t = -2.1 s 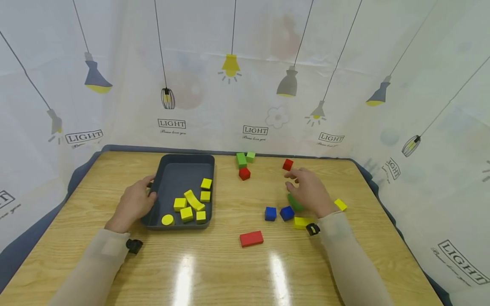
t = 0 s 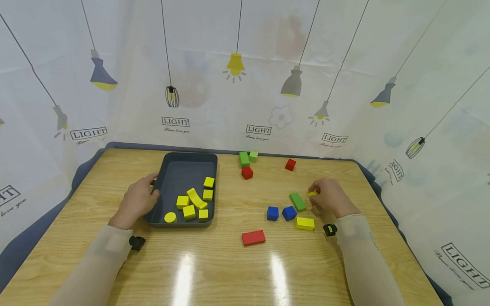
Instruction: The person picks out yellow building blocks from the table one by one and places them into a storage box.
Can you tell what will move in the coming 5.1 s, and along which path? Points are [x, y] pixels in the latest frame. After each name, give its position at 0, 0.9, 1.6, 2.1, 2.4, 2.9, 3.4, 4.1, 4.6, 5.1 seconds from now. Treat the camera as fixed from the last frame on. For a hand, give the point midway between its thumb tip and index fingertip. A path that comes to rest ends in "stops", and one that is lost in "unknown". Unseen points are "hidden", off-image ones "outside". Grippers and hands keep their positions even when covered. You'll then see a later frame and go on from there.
small yellow block: [312, 194] [306, 193] [287, 186] [263, 184] [245, 181] [218, 177] [201, 177] [197, 182] stops
right hand: [308, 193] [301, 192] [281, 186] [260, 184] [241, 182] [217, 178] [202, 179] [197, 178] [217, 177] [243, 178]

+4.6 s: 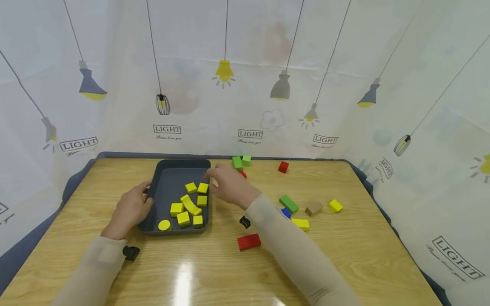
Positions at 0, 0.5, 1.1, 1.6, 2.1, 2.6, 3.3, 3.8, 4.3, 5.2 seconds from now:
flat yellow square block: [335, 206] [335, 206] [335, 206] [335, 206] [335, 206] [335, 206] [332, 203] [331, 202] [329, 198] [314, 194]
right hand: [210, 182] [236, 182] [267, 184] [288, 186] [308, 188] [323, 195] [324, 200] [324, 199] [322, 194] [309, 192]

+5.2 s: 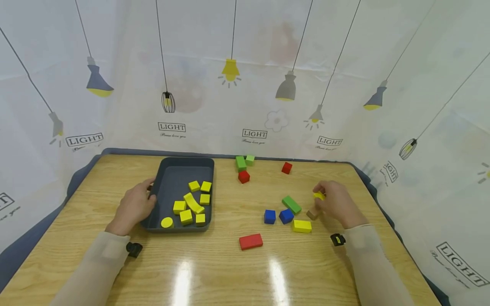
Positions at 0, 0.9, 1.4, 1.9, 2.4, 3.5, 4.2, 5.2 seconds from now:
flat yellow square block: [318, 196] [281, 194] [252, 194] [223, 195] [187, 199] [163, 209] stops
right hand: [312, 193] [274, 192] [247, 194] [220, 196] [188, 200] [175, 205] [197, 205] [226, 204]

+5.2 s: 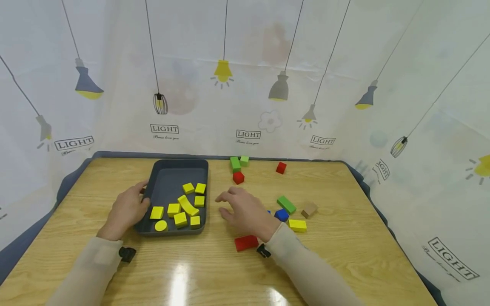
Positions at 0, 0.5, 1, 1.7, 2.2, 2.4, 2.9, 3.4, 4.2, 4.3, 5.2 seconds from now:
long yellow rectangular block: [297, 225] [297, 225] [297, 225] [297, 225] [295, 223] [295, 223] [296, 221] [296, 219] [293, 215] [291, 214] [265, 202]
right hand: [220, 205] [248, 198] [271, 201] [286, 215] [290, 221] [290, 221] [292, 218] [292, 216] [290, 213] [288, 213] [262, 196]

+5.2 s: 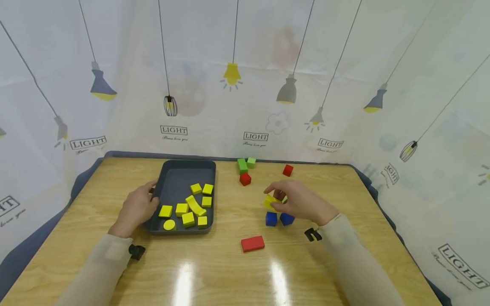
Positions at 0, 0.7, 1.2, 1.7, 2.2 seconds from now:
long yellow rectangular block: [272, 203] [243, 190] [227, 185] [200, 183] [179, 187]
right hand: [268, 198] [242, 188] [227, 183] [200, 183] [180, 187]

